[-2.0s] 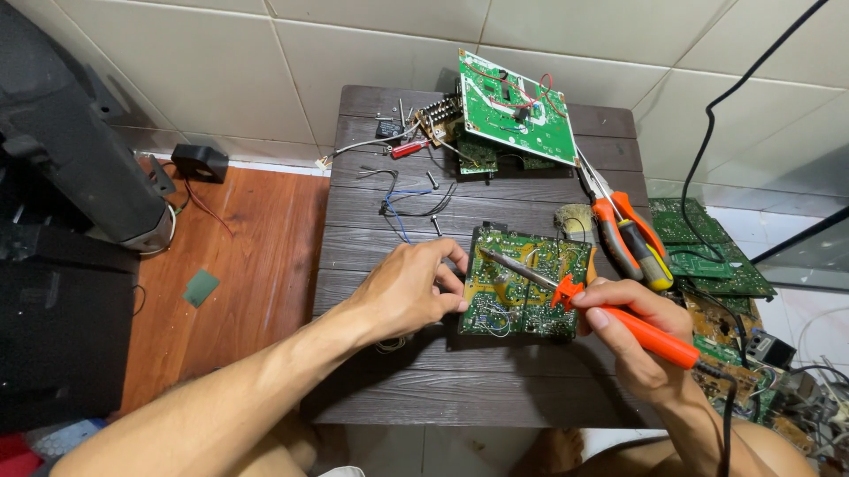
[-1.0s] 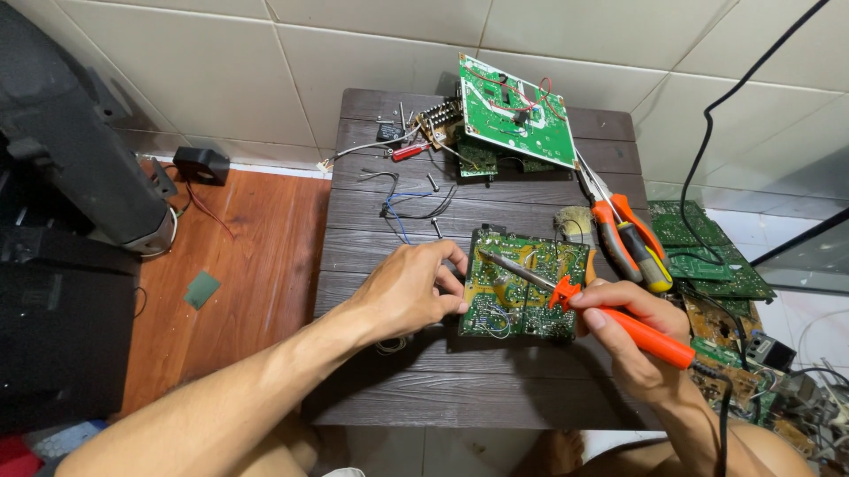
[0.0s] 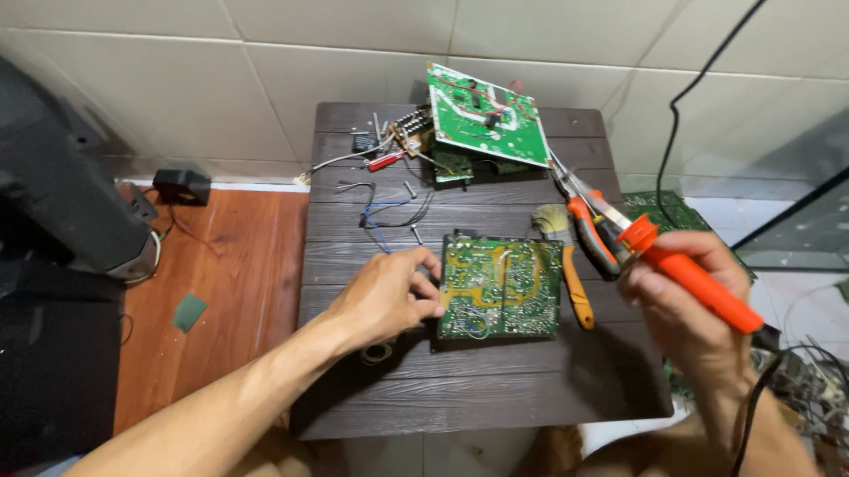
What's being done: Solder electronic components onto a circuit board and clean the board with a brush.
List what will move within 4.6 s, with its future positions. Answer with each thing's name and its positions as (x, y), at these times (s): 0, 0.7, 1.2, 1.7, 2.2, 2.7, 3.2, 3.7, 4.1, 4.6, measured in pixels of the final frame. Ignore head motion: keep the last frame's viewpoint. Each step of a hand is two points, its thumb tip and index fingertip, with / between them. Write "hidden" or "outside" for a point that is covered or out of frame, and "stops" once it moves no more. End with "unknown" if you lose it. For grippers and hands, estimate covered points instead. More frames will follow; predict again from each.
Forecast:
orange-handled soldering iron: (659, 256) outside (671, 326) (623, 357) (680, 429) stops
orange-handled paintbrush: (568, 262) (568, 262) (568, 262) (568, 262) (568, 262) (568, 262) (568, 262) (678, 241) (773, 209) (702, 260)
green circuit board with yellow traces: (499, 288) (452, 289) (409, 289) (401, 288) (506, 291) (540, 275) (549, 279) (547, 260) (545, 260) (557, 259)
left hand: (446, 312)/(443, 283) (393, 325)/(384, 301) (352, 327)/(345, 302) (341, 328)/(335, 304) (447, 307)/(444, 292) (485, 289)/(481, 271) (492, 286)/(490, 260) (489, 279)/(492, 249) (494, 278)/(483, 237) (502, 282)/(502, 241)
right hand: (645, 284)/(657, 246) outside (661, 335)/(655, 330) (616, 367)/(621, 360) (787, 373)/(773, 358) outside/(845, 257) (691, 295)/(685, 289) (657, 286)/(642, 274) (675, 269)/(707, 205) (616, 265)/(631, 264)

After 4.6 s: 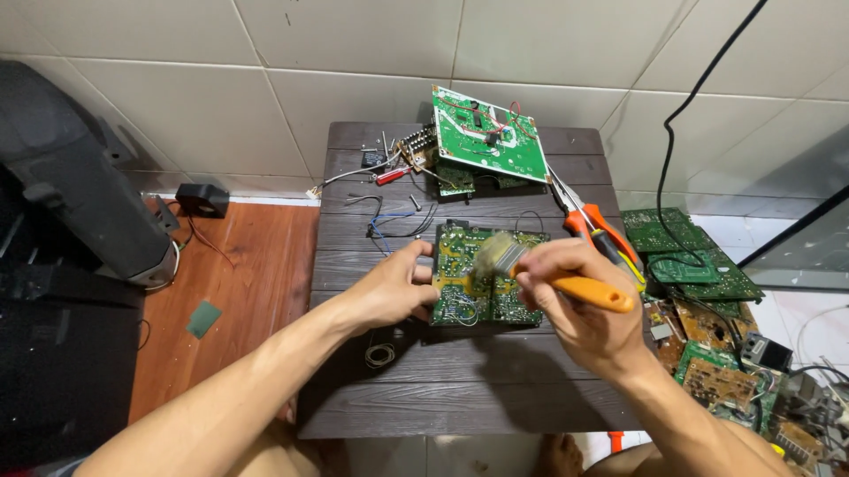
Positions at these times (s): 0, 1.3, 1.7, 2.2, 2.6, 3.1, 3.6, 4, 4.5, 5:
orange-handled paintbrush: (550, 274) (525, 302) (537, 320) (528, 328) (507, 366) (563, 292) (554, 305) (566, 296) (605, 290) (554, 334)
right hand: (517, 281)/(529, 279) (499, 314)/(504, 293) (501, 324)/(493, 315) (500, 340)/(498, 332) (483, 378)/(486, 377) (532, 301)/(538, 288) (524, 307)/(512, 307) (545, 300)/(539, 307) (577, 293)/(565, 293) (526, 343)/(519, 342)

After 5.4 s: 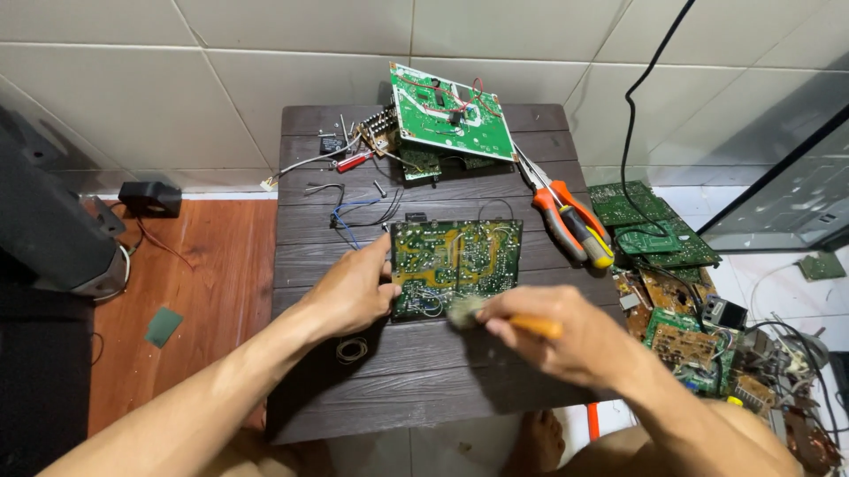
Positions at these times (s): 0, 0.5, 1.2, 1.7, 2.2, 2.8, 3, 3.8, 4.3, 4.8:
orange-handled paintbrush: (504, 319) (561, 262) (520, 295) (521, 270) (491, 277) (484, 279) (468, 313) (468, 335) (472, 324) (456, 355)
left hand: (391, 290)/(394, 262) (397, 291)/(397, 256) (400, 288)/(397, 261) (400, 289)/(397, 252) (403, 295)/(401, 259) (403, 293)/(402, 256) (404, 294)/(407, 257) (412, 292)/(405, 270) (401, 274)/(400, 278) (412, 273)/(404, 282)
right hand: (492, 324)/(487, 328) (549, 265)/(534, 257) (496, 295)/(493, 278) (499, 268)/(489, 250) (467, 285)/(456, 255) (481, 330)/(448, 270) (444, 320)/(430, 304) (448, 351)/(439, 337) (453, 337)/(444, 323) (440, 365)/(430, 361)

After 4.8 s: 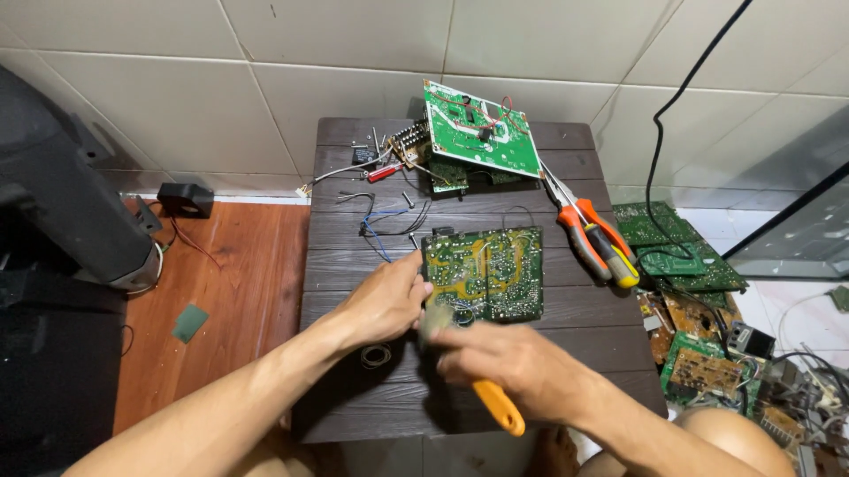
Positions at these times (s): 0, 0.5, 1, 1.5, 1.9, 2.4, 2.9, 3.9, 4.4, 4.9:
orange-handled paintbrush: (472, 367) (489, 349) (527, 289) (570, 274) (570, 270) (548, 304) (566, 297) (546, 314) (540, 305) (537, 283)
left hand: (431, 284)/(422, 292) (438, 285)/(417, 286) (447, 292)/(433, 269) (442, 300)/(422, 259) (429, 306)/(419, 265) (427, 304)/(417, 272) (427, 302)/(410, 262) (424, 299)/(407, 256) stops
right hand: (457, 376)/(447, 371) (465, 363)/(460, 348) (501, 287)/(493, 269) (526, 272)/(522, 252) (536, 264)/(523, 252) (517, 305)/(505, 303) (543, 299)/(532, 285) (518, 312)/(502, 298) (513, 305)/(497, 292) (516, 280)/(503, 262)

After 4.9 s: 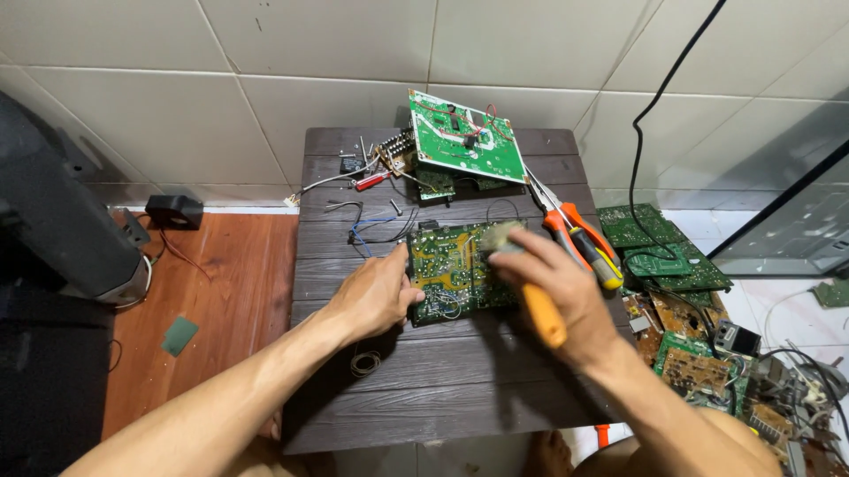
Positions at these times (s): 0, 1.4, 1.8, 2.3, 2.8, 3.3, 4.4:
orange-handled paintbrush: (525, 282) (542, 278) (502, 293) (536, 284) (563, 300) (569, 295) (557, 300)
green circuit board with yellow traces: (467, 272) (470, 271) (473, 281) (475, 283) (490, 278) (482, 275) (497, 270)
left hand: (418, 298)/(406, 258) (423, 298)/(411, 260) (429, 306)/(420, 267) (431, 304)/(416, 263) (477, 250)/(470, 223) (493, 226)/(484, 222) (502, 218)/(496, 224)
right hand: (505, 280)/(492, 262) (524, 278)/(510, 262) (482, 306)/(477, 272) (517, 288)/(504, 282) (571, 305)/(566, 291) (593, 316)/(588, 305) (642, 287)/(636, 280)

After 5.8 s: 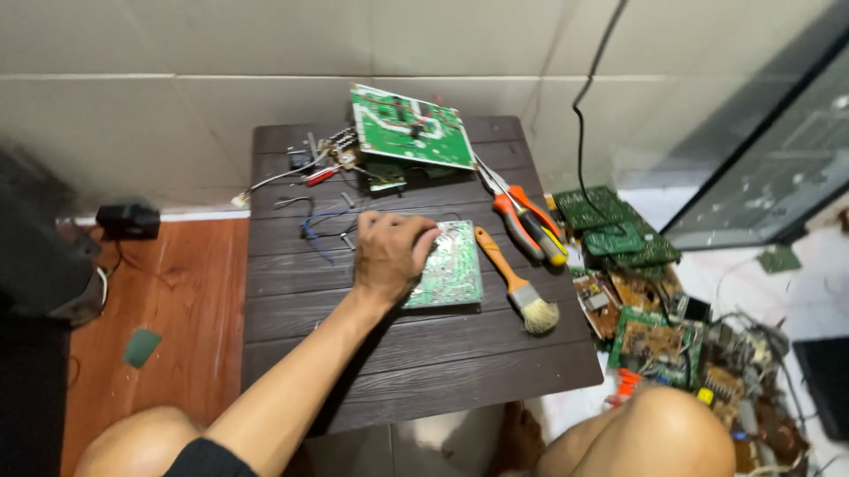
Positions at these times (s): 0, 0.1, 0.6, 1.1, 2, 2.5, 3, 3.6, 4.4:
orange-handled soldering iron: (654, 371) (658, 369) (583, 304) (493, 274) (463, 275) stops
green circuit board with yellow traces: (432, 266) (423, 271) (432, 296) (419, 285) stops
left hand: (440, 235)/(435, 230) (436, 242)/(427, 234) (448, 263)/(438, 256) (423, 248)/(414, 247) (422, 252)/(417, 252) (421, 247)/(416, 252) stops

